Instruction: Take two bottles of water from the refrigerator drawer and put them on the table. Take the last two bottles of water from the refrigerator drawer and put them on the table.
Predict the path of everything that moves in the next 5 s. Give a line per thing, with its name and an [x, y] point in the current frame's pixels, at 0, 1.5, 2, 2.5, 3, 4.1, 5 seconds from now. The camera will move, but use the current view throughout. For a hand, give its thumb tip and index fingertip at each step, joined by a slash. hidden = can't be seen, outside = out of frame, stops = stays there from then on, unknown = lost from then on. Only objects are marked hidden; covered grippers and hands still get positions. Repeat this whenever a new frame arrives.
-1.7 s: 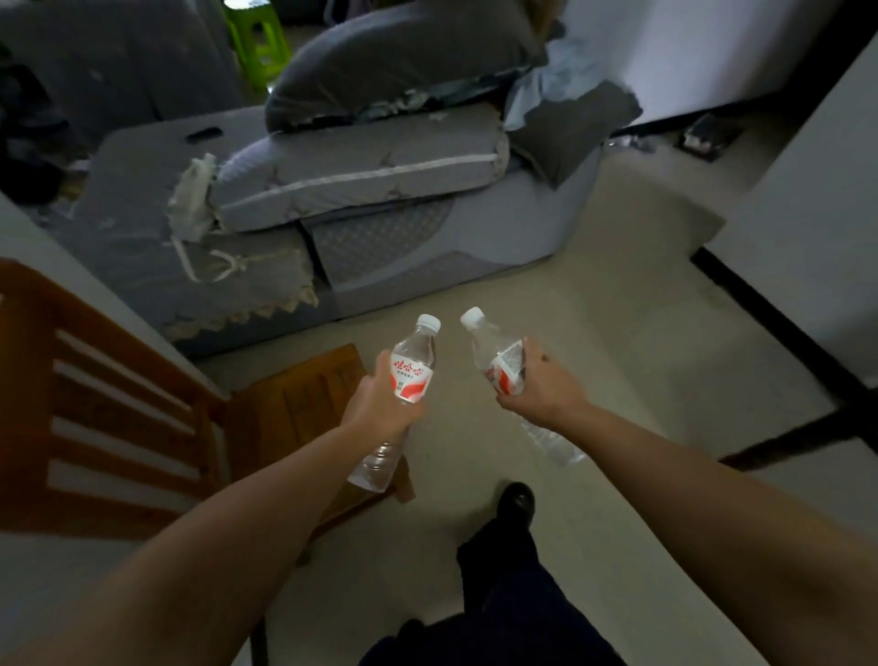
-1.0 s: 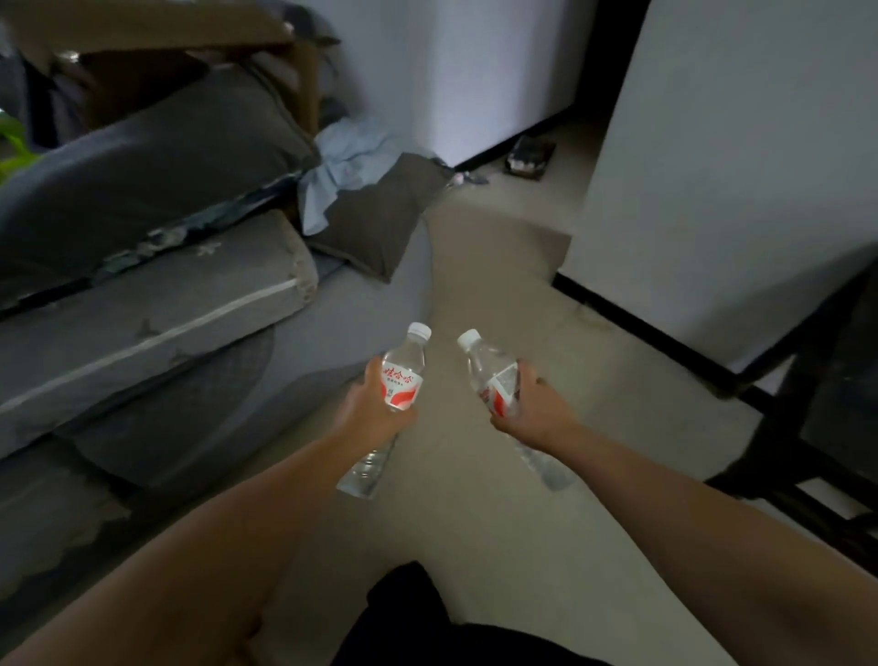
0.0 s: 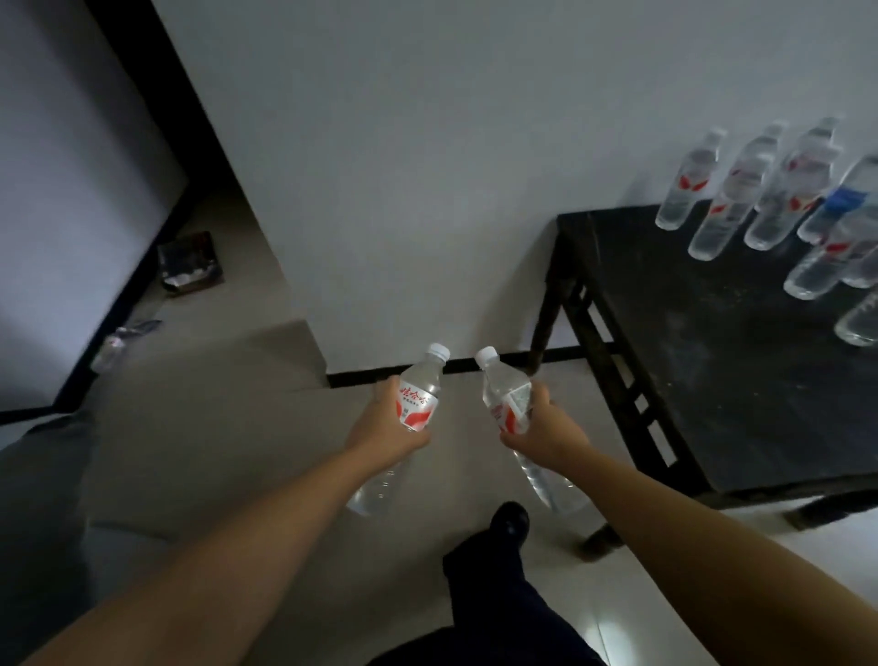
clear water bottle with red label: [402, 427] [773, 240] [767, 254] [767, 257] [767, 257] hidden hidden
clear water bottle with red label: [525, 427] [827, 284] [828, 301] [829, 302] [829, 302] hidden hidden
left hand: [430, 434]/[410, 383] [773, 261]/[773, 236] [763, 279]/[764, 251] [730, 264]/[724, 252] [626, 245]/[624, 236] [258, 289]/[242, 292] [278, 520]/[265, 556]
right hand: [498, 432]/[528, 390] [801, 279]/[853, 285] [800, 294]/[853, 307] [790, 301]/[835, 328] [661, 243]/[671, 233] [286, 258]/[279, 260] [224, 472]/[209, 494]

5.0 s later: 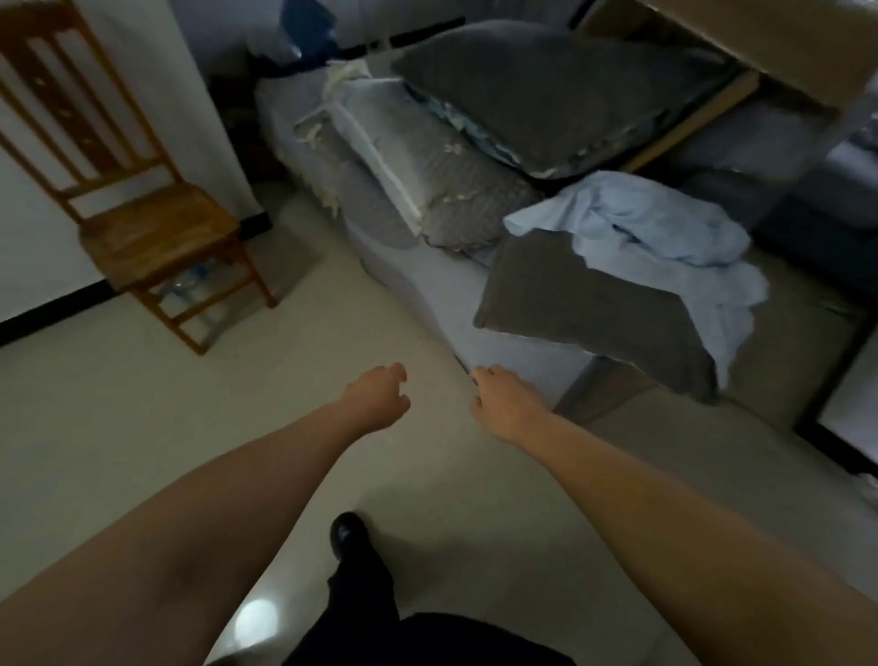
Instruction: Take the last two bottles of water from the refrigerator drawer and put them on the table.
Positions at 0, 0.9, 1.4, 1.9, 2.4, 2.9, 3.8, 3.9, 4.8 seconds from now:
left hand: [405, 396]/[400, 378] [68, 310]/[61, 305] outside outside outside outside outside outside outside
right hand: [476, 392]/[478, 379] [142, 272]/[140, 260] outside outside outside outside outside outside outside

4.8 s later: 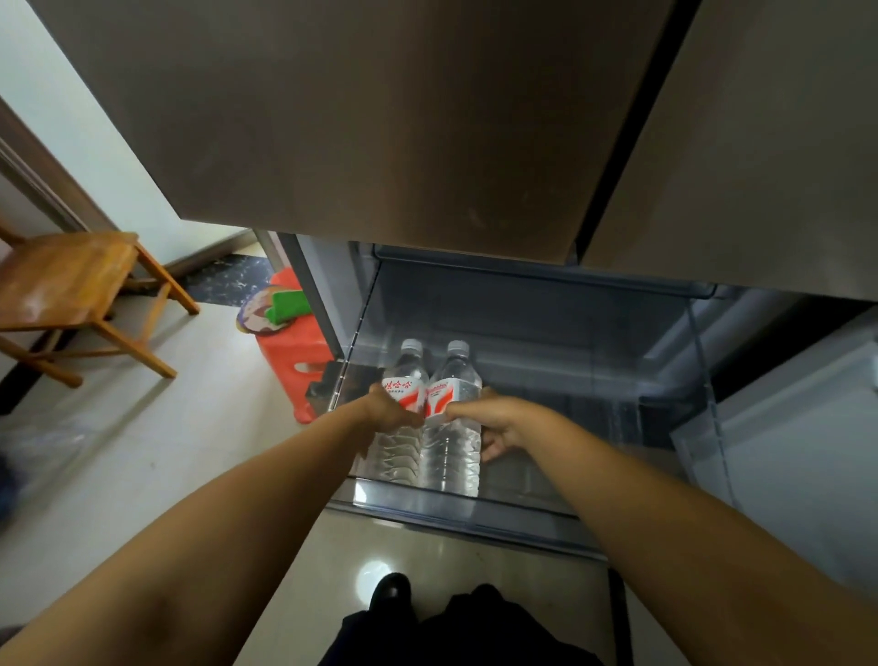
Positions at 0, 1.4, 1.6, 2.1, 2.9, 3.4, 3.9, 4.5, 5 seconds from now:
clear water bottle with red label: [401, 415] outside outside hidden hidden hidden hidden hidden hidden
clear water bottle with red label: [451, 419] outside outside hidden hidden hidden hidden hidden hidden
left hand: [434, 422]/[396, 398] outside outside unknown
right hand: [435, 420]/[448, 413] outside outside unknown

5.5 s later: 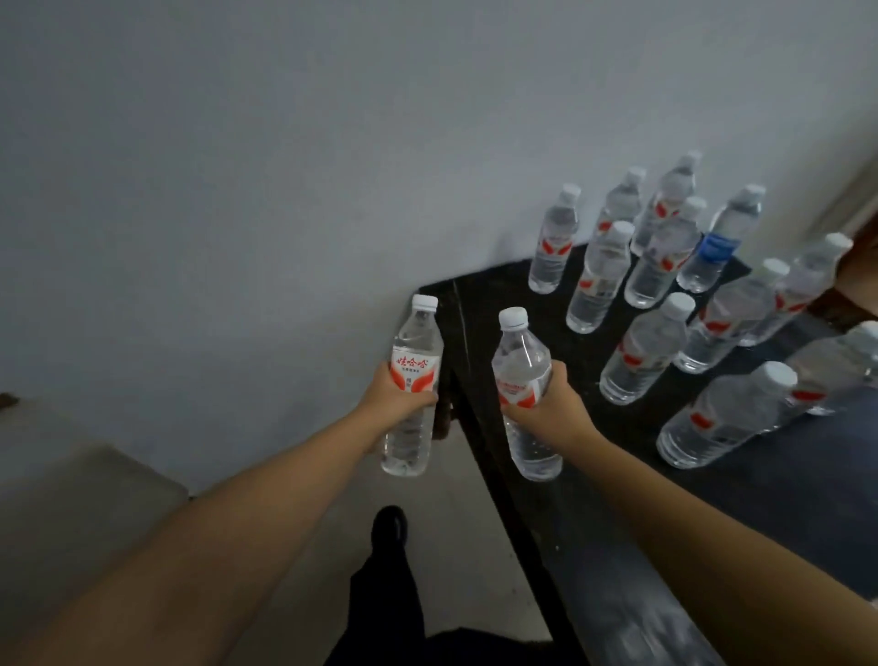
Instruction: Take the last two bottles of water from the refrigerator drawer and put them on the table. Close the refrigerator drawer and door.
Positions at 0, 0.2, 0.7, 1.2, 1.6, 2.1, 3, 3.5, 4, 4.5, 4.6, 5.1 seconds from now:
clear water bottle with red label: [413, 386] [436, 299] [485, 238] [472, 247] [469, 251] [469, 251] hidden hidden hidden hidden hidden hidden
clear water bottle with red label: [525, 394] [529, 339] [527, 300] [531, 318] [535, 315] [535, 315] hidden hidden hidden hidden hidden hidden
left hand: [439, 400]/[418, 372] [458, 328]/[444, 298] [496, 280]/[494, 250] [480, 291]/[483, 263] [454, 290]/[455, 276] [292, 302]/[287, 294] outside unknown
right hand: [499, 403]/[533, 363] [504, 346]/[545, 319] [504, 301]/[550, 292] [504, 328]/[546, 321] [472, 352]/[480, 366] [361, 297]/[363, 290] outside outside unknown

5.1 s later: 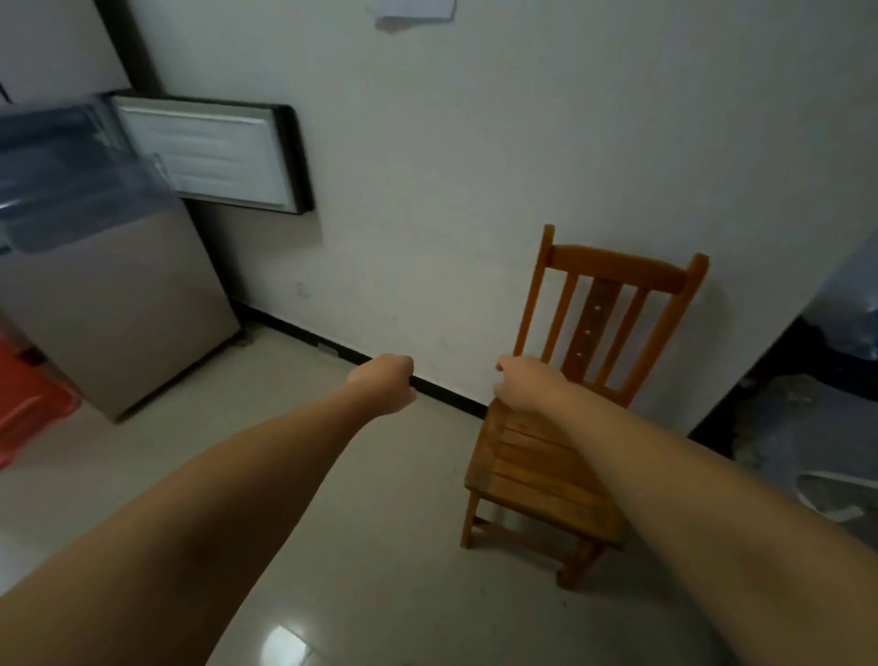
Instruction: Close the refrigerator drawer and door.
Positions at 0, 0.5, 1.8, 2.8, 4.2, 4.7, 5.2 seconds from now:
clear plastic refrigerator drawer: [75, 189] [75, 189] [75, 189] [66, 173] [31, 159] stops
refrigerator door with white lining: [213, 154] [213, 154] [213, 154] [213, 154] [213, 154] [232, 167] [220, 179]
left hand: [409, 384]/[404, 372] [252, 335]/[246, 327] [143, 211]/[138, 216] [89, 218]/[78, 192] [60, 191]/[46, 173] [167, 100]/[163, 87] [169, 104]/[170, 100]
right hand: [497, 379]/[498, 370] [326, 311]/[332, 302] [196, 195]/[200, 197] [152, 212]/[127, 200] [96, 177]/[76, 162] [172, 94]/[172, 86] [179, 111]/[195, 114]

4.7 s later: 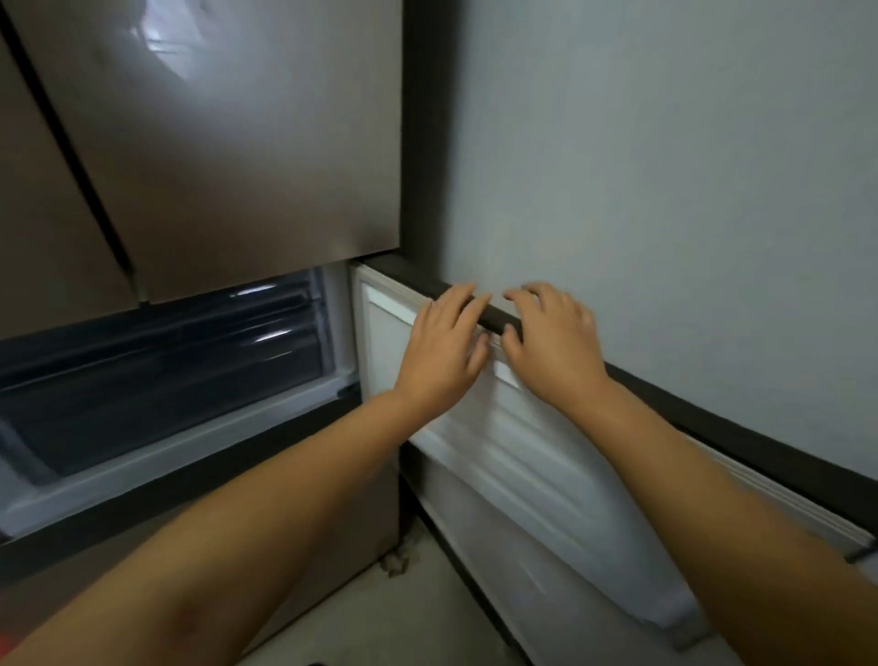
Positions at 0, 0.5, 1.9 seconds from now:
refrigerator door with white lining: [549, 460] [522, 472] [261, 397]
left hand: [486, 334]/[485, 293] [502, 379]/[498, 343] outside
right hand: [507, 325]/[508, 294] [531, 423]/[552, 404] [160, 414]/[105, 346]

